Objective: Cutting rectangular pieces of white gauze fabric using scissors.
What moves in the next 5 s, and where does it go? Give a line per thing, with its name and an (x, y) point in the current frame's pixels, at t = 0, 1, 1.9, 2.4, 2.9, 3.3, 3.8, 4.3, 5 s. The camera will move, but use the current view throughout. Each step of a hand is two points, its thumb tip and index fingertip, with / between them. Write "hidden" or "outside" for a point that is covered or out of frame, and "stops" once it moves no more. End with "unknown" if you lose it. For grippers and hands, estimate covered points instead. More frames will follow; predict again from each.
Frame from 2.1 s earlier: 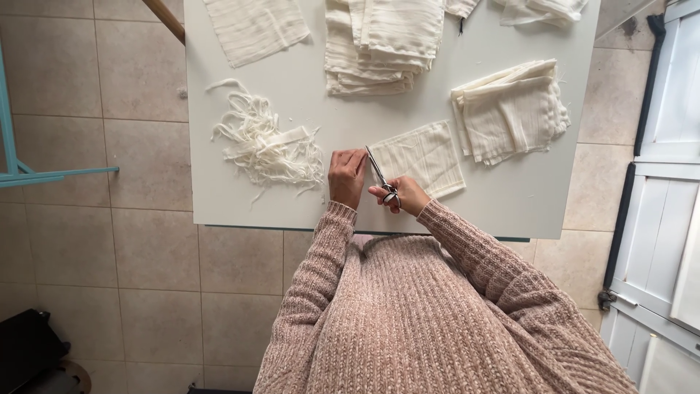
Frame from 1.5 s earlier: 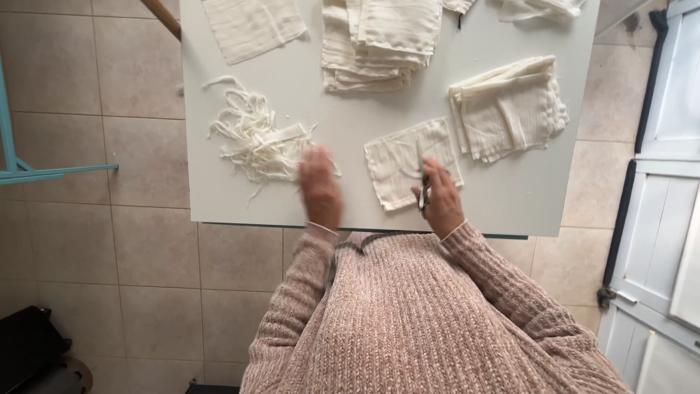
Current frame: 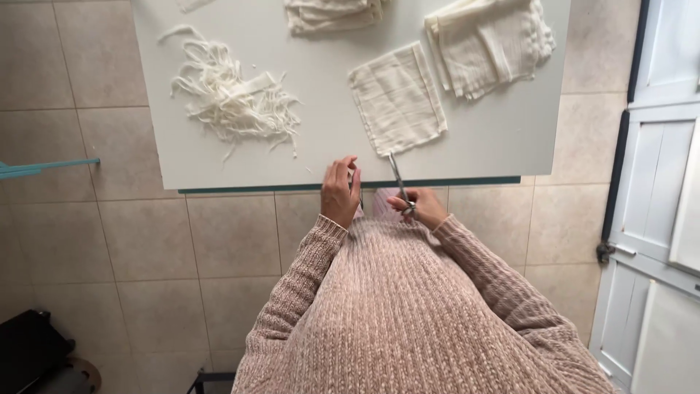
metal scissors: (401, 189) (395, 188) (392, 181) (390, 178) (387, 170) (385, 164) (382, 154) (382, 149) (376, 136)
left hand: (358, 170)/(356, 158) (377, 157)/(377, 158) (375, 160)/(376, 159) (375, 161)/(376, 159) stops
right hand: (389, 203)/(397, 211) (382, 202)/(393, 212) (380, 194)/(390, 206) (379, 190)/(390, 201) (378, 182)/(388, 194) (375, 174)/(385, 186) (371, 168)/(388, 182) (372, 158)/(384, 169) (367, 147)/(376, 160)

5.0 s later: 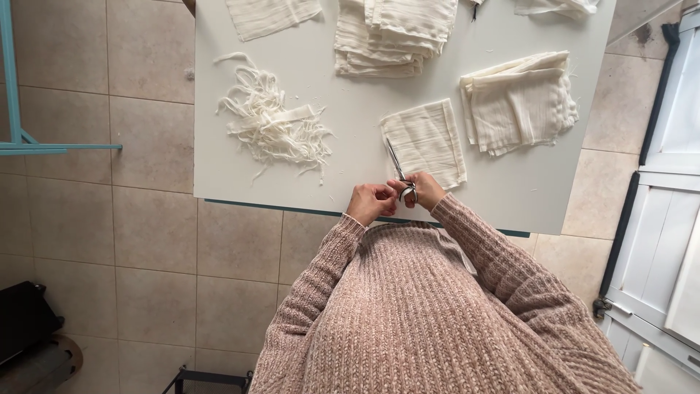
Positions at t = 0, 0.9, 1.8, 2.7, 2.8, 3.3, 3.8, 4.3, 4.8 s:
metal scissors: (400, 173) (396, 157) (394, 147) (521, 189) (535, 196) (562, 215) (566, 238) (538, 215) (445, 146)
white gauze rectangle: (423, 144) (425, 143) (423, 141) (425, 154) (420, 161) outside outside stops
white gauze rectangle with crease: (520, 104) (520, 104) (520, 104) (520, 104) (520, 104) (520, 104) (512, 108) (461, 96) (412, 131)
left hand: (394, 200)/(395, 199) (394, 203)/(394, 202) (381, 193)/(382, 191) (432, 123)/(421, 95) (431, 125)/(423, 110) outside (465, 94)/(458, 77) (428, 132)/(414, 134) (400, 144)/(398, 118)
right hand: (390, 182)/(398, 195) (383, 167)/(392, 181) (381, 154)/(391, 169) (497, 193)/(499, 194) (511, 197)/(512, 199) (541, 212)/(537, 212) (550, 229)/(546, 231) (519, 212)/(519, 214) (442, 156)/(447, 134)

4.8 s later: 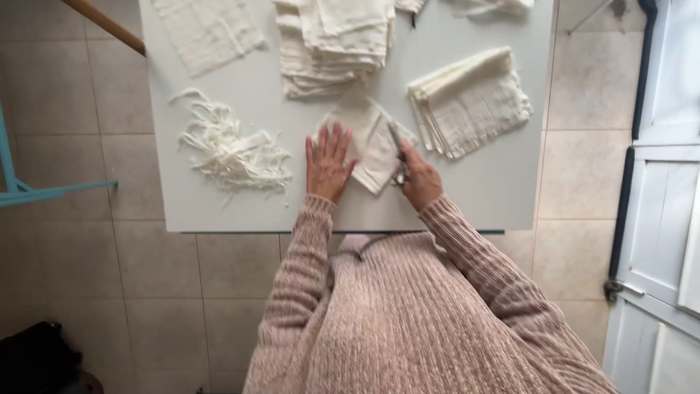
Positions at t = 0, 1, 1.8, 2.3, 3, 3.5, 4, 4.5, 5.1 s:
metal scissors: (399, 154) (393, 218) (371, 247) (363, 235) (361, 230) (359, 224) (358, 223) stops
white gauze rectangle with crease: (364, 144) (373, 163) (381, 162) (380, 161) (378, 163) stops
left hand: (356, 158)/(350, 133) (319, 191)/(319, 179) (342, 191)/(349, 198) (347, 200)/(348, 201) (344, 202)/(345, 201) (342, 203)/(344, 203) (341, 203)/(343, 202) (338, 193)/(340, 196) (339, 196)/(341, 194)
right hand: (398, 165)/(399, 143) (374, 213)/(381, 207) (360, 258)/(368, 262) (352, 245)/(359, 250) (351, 244)/(360, 250) (350, 241)/(360, 250) (348, 237)/(358, 247) (345, 233)/(357, 244) (343, 233)/(356, 243)

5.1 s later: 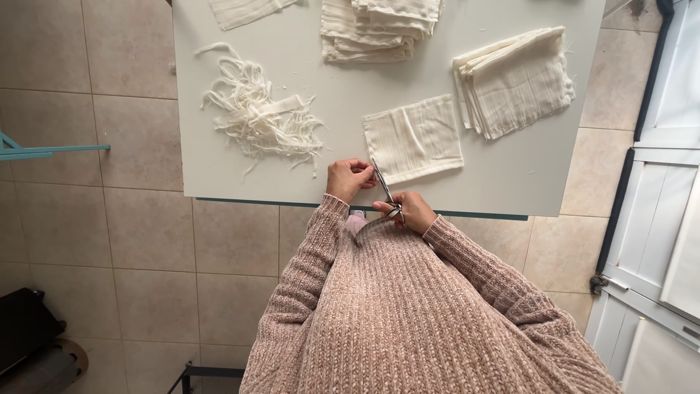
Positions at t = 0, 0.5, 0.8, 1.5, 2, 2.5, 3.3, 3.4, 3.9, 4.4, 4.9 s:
metal scissors: (388, 194) (387, 191) (386, 192) (386, 189) (381, 176) (380, 174) (374, 158) (374, 159) (395, 161) (420, 184) (437, 179)
white gauze rectangle with crease: (413, 140) (413, 141) (412, 140) (412, 141) (412, 140) (412, 140) (411, 138) (411, 139) (411, 143) (425, 137) (429, 162)
left hand: (371, 169)/(372, 168) (370, 169)/(372, 168) (369, 163)/(370, 166) (370, 168)/(371, 166) (373, 172)/(374, 170) (371, 172)/(371, 171) (370, 177)/(372, 176) (370, 177)/(372, 177) (316, 149)/(318, 147) (377, 161)/(387, 145) (399, 189)/(407, 181)
right hand: (375, 206)/(385, 218) (376, 204)/(386, 215) (375, 205)/(386, 216) (375, 200)/(385, 212) (372, 189)/(382, 202) (371, 184)/(380, 197) (366, 174)/(378, 185) (367, 173)/(378, 183) (383, 170)/(391, 168) (429, 182)/(421, 169) (445, 180)/(436, 170)

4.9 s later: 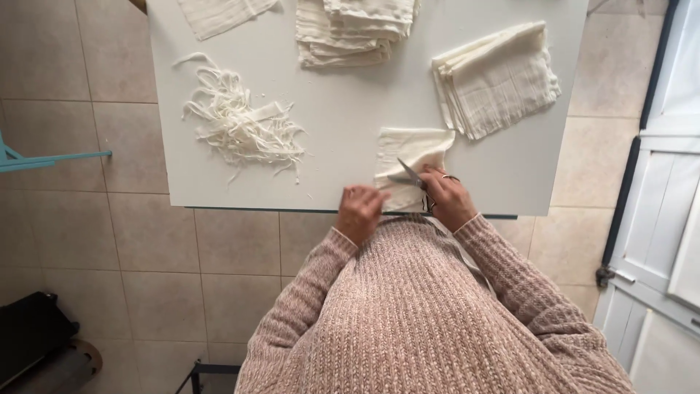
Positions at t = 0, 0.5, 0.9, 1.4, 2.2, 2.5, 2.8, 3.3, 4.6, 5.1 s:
metal scissors: (422, 183) (413, 184) (415, 232) (391, 217) (392, 217) (394, 217) (393, 212) (392, 208) (386, 198) (385, 194)
white gauze rectangle with crease: (412, 166) (401, 144) stops
left hand: (383, 194)/(391, 186) (378, 145)/(381, 121) (354, 177)/(354, 167) (378, 190)/(378, 190) (376, 191)/(377, 191) (379, 190)/(379, 190) (378, 193)/(379, 191) stops
right hand: (431, 183)/(421, 174) (416, 191)/(416, 178) (408, 244)/(405, 241) (377, 235)/(382, 235) (384, 238)/(388, 241) (387, 240)/(392, 242) (385, 236)/(391, 237) (380, 223)/(390, 233) (376, 211)/(384, 221) (375, 208)/(387, 219)

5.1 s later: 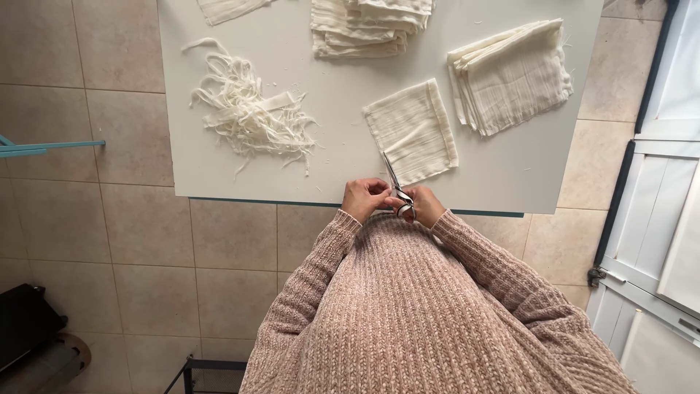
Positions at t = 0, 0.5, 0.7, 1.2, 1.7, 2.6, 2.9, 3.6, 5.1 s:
metal scissors: (397, 187) (394, 180) (395, 180) (392, 167) (390, 161) (383, 146) (380, 142) (377, 136) (542, 157)
white gauze rectangle with crease: (411, 131) (410, 132) (409, 132) (410, 129) (407, 130) (407, 128) (406, 125) (406, 126) (432, 145)
left hand: (386, 190)/(387, 187) (392, 192)/(388, 190) (390, 192)/(389, 190) (387, 192)/(388, 188) (388, 194)/(389, 191) (391, 195)/(389, 191) (391, 195)/(389, 192) (391, 195)/(389, 193) (425, 115)/(422, 106)
right hand: (386, 201)/(398, 212) (385, 194)/(401, 206) (385, 191)/(401, 203) (383, 183)/(396, 193) (382, 176)/(394, 186) (373, 158)/(382, 169) (371, 156)/(380, 167) (366, 149)/(378, 160) (515, 158)/(519, 151)

